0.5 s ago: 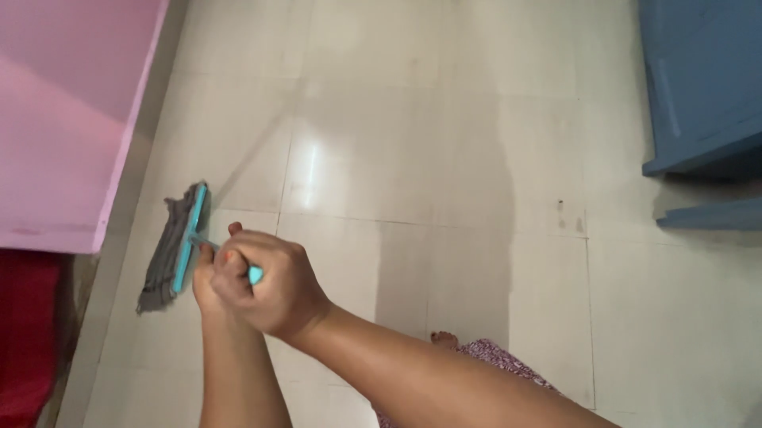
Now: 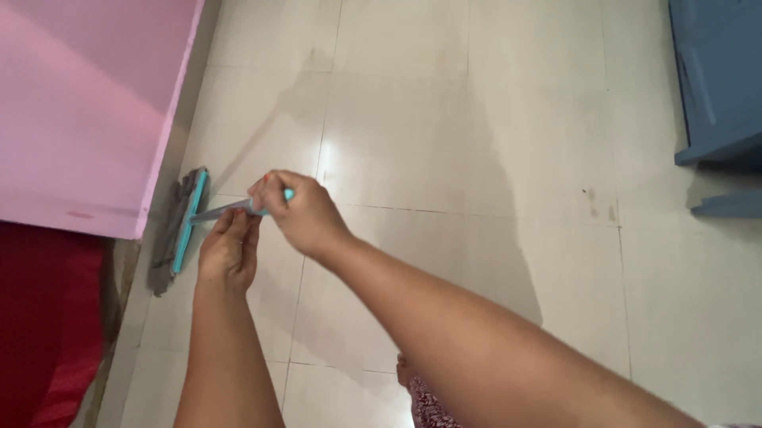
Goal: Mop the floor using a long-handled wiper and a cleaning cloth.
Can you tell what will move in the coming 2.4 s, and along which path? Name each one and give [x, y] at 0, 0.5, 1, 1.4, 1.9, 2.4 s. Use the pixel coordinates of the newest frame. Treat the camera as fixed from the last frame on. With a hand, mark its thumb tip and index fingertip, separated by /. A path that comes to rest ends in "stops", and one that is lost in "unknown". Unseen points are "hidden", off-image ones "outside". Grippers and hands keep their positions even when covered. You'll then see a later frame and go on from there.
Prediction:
long-handled turquoise floor wiper: [217, 214] [235, 178] [186, 241] [117, 291] [182, 261] [341, 172]
gray cleaning cloth: [170, 229] [182, 202] [139, 256] [66, 311] [118, 291] [289, 218]
left hand: [238, 213]/[240, 205] [237, 158]/[237, 153] [207, 226]/[213, 215] [151, 268]/[172, 256] [218, 231]/[228, 226] [351, 139]/[363, 138]
right hand: [262, 175]/[260, 204] [249, 87]/[247, 134] [193, 200]/[204, 228] [117, 254]/[137, 286] [200, 202]/[206, 234] [432, 31]/[416, 101]

